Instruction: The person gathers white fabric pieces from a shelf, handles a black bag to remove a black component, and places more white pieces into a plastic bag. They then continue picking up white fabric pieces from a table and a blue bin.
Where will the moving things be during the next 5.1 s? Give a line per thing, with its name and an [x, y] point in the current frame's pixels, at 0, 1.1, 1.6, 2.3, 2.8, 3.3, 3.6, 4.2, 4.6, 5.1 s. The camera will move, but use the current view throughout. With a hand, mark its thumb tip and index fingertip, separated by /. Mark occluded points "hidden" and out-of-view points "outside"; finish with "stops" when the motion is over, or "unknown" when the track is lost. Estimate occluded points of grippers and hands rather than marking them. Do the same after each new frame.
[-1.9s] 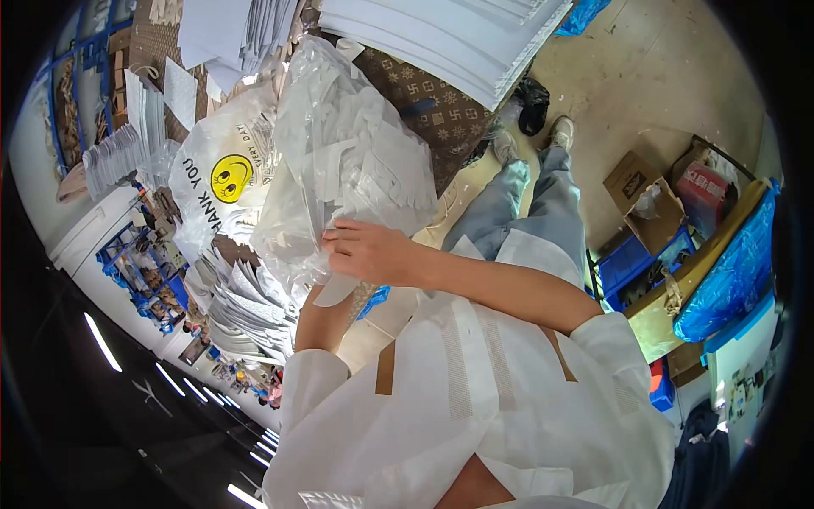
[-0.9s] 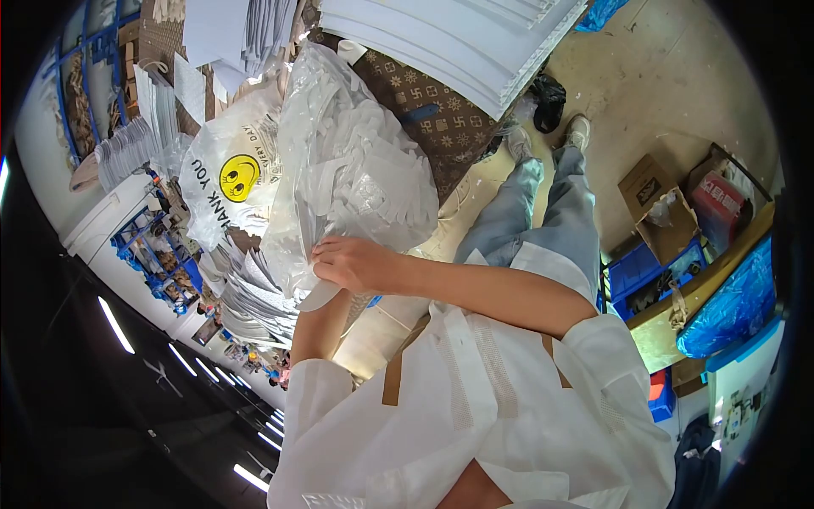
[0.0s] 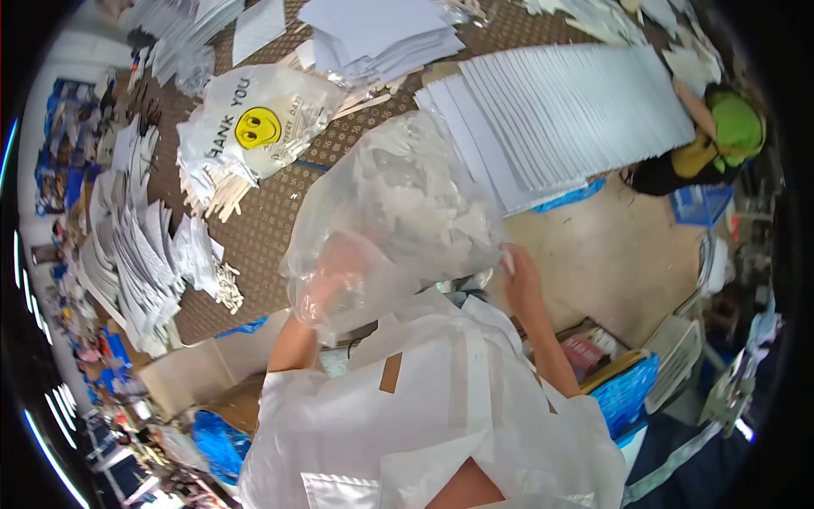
large clear plastic bag of white pieces: [394, 216] [445, 182] [446, 168] [408, 180] [382, 209] [398, 185] [410, 201] [420, 191] stops
pale glue bottle with orange nozzle: hidden hidden [297, 225] [271, 250] stops
left hand: [354, 268]/[366, 235] [356, 226]/[343, 210] [279, 231]/[275, 228] [260, 264]/[237, 263] [307, 221]/[301, 212] [391, 227]/[394, 204] [493, 230]/[500, 217] [373, 223]/[358, 211] [369, 209]/[365, 207] [348, 197]/[358, 198]
right hand: [504, 262]/[503, 251] [555, 142]/[531, 131] [598, 126]/[588, 105] [505, 155]/[497, 148] [509, 203]/[506, 200] [476, 215]/[473, 214] [465, 239]/[461, 230] [469, 209]/[468, 213] [461, 219]/[460, 222] [465, 210]/[464, 214]

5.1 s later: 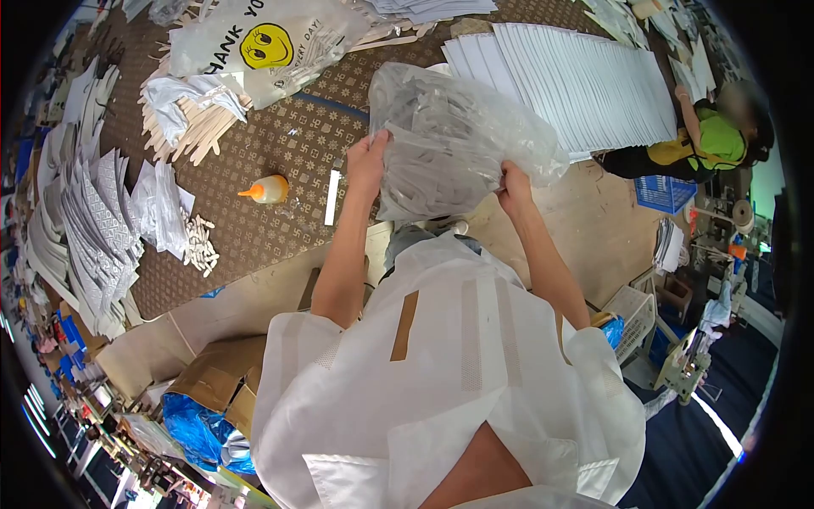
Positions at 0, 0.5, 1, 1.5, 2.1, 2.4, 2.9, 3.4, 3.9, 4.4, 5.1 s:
large clear plastic bag of white pieces: [455, 140] [403, 156] [431, 150] [490, 168] stops
curved white fabric piece: hidden hidden hidden hidden hidden hidden [613, 249] [649, 251] [657, 294] [663, 268] [669, 283]
left hand: [384, 133]/[393, 136] [324, 149]/[313, 138] [421, 148]/[414, 138] outside outside outside outside [655, 246]/[650, 243] [669, 283]/[659, 285] [663, 271]/[663, 266] [675, 280]/[671, 278]
right hand: [500, 164]/[501, 167] [446, 192]/[447, 170] [551, 226]/[551, 220] [597, 236]/[594, 238] [606, 255]/[605, 261] [606, 276]/[605, 280] [608, 252]/[605, 257] [649, 259]/[640, 258] [650, 305]/[646, 303] [659, 283]/[655, 285] [664, 293]/[662, 291]

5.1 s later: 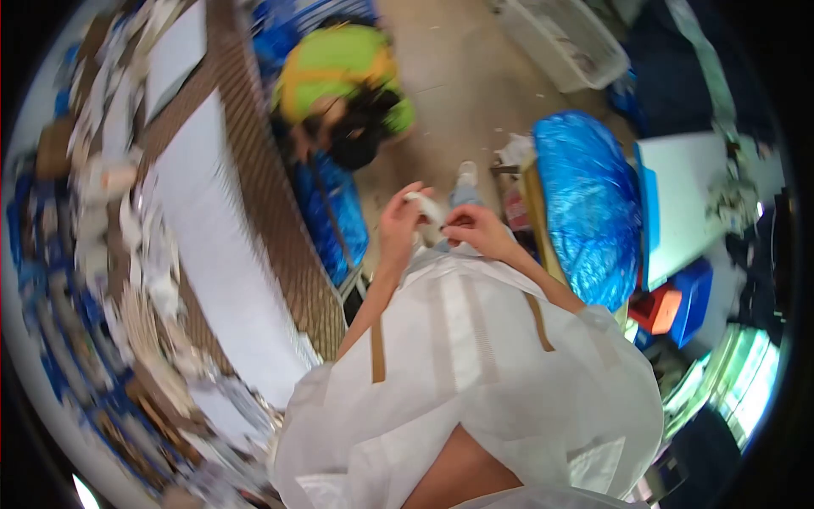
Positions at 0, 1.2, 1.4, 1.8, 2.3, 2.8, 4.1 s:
curved white fabric piece: [429, 211] outside outside outside outside outside outside
left hand: [420, 201]/[421, 188] outside outside outside outside outside outside
right hand: [447, 232]/[447, 227] outside outside outside outside outside outside

